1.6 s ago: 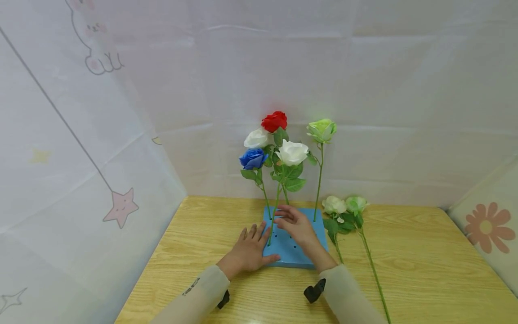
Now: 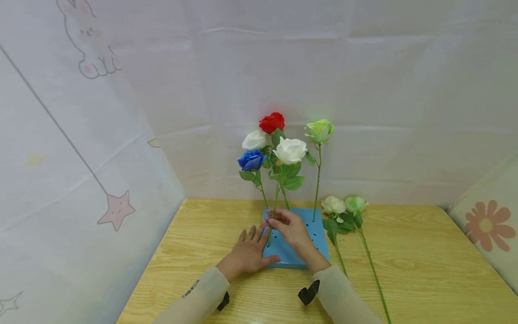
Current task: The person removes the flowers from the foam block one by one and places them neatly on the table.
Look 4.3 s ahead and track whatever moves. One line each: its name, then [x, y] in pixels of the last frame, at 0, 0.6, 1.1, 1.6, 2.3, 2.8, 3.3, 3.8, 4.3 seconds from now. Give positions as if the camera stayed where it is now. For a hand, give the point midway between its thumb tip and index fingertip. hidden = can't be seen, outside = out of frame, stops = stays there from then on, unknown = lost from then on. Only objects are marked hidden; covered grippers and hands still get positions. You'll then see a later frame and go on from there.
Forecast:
white rose with leafy stem: [279, 180] [282, 176] [287, 177] [298, 180] [317, 183] [331, 188] [345, 192] [359, 197] [368, 202]
right hand: [261, 216] [263, 211] [269, 211] [280, 214] [298, 221] [315, 225] [329, 229] [344, 234] [359, 239]

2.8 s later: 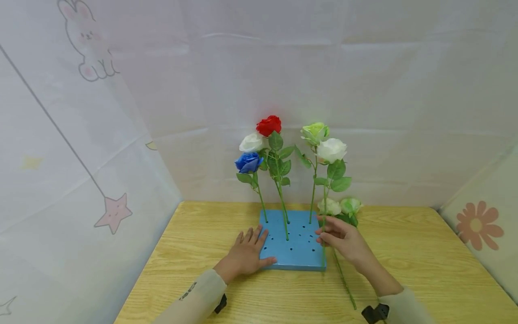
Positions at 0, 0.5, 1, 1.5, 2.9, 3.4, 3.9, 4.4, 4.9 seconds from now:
white rose with leafy stem: [327, 189] [340, 193] [354, 198] [363, 203] [386, 218] [388, 222] [390, 228] [386, 232] [383, 239]
right hand: [312, 226] [326, 230] [340, 234] [354, 239] [376, 245] [380, 250] [381, 254] [380, 257] [377, 260]

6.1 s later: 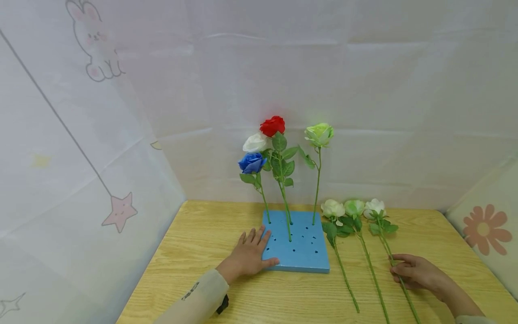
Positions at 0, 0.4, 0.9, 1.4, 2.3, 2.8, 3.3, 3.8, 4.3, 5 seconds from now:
right hand: [387, 263] [391, 263] [384, 253] [367, 245] [340, 232] [329, 227] [315, 221] [303, 215] [290, 210] [279, 208]

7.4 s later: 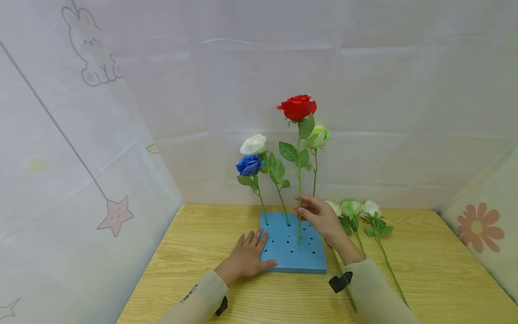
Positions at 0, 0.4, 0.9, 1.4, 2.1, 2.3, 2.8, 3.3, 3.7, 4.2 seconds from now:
red rose with leafy stem: [299, 157] [309, 160] [331, 166] [346, 174] [368, 185] [374, 189] [388, 201] [403, 214] [408, 221] [414, 228]
right hand: [290, 203] [300, 207] [321, 214] [338, 219] [363, 229] [369, 232] [387, 240] [403, 250] [410, 254] [419, 263]

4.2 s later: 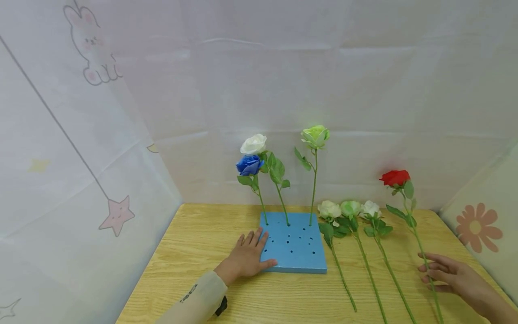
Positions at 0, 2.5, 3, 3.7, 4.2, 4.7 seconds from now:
red rose with leafy stem: [414, 228] [405, 246] stops
right hand: [419, 262] [413, 266] [393, 247] [367, 230] [350, 219] [336, 213]

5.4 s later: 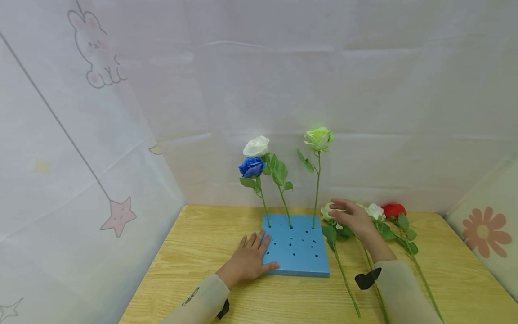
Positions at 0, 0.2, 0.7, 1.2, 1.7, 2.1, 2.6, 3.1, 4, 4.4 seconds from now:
lime green rose with stem: [319, 175] [319, 175] [319, 175] [319, 175] [319, 175] [318, 175] [321, 170] [329, 165] [353, 173] [368, 181]
right hand: [325, 206] [322, 203] [315, 197] [310, 197] [307, 198] [306, 200] [307, 195] [313, 192] [339, 204] [356, 213]

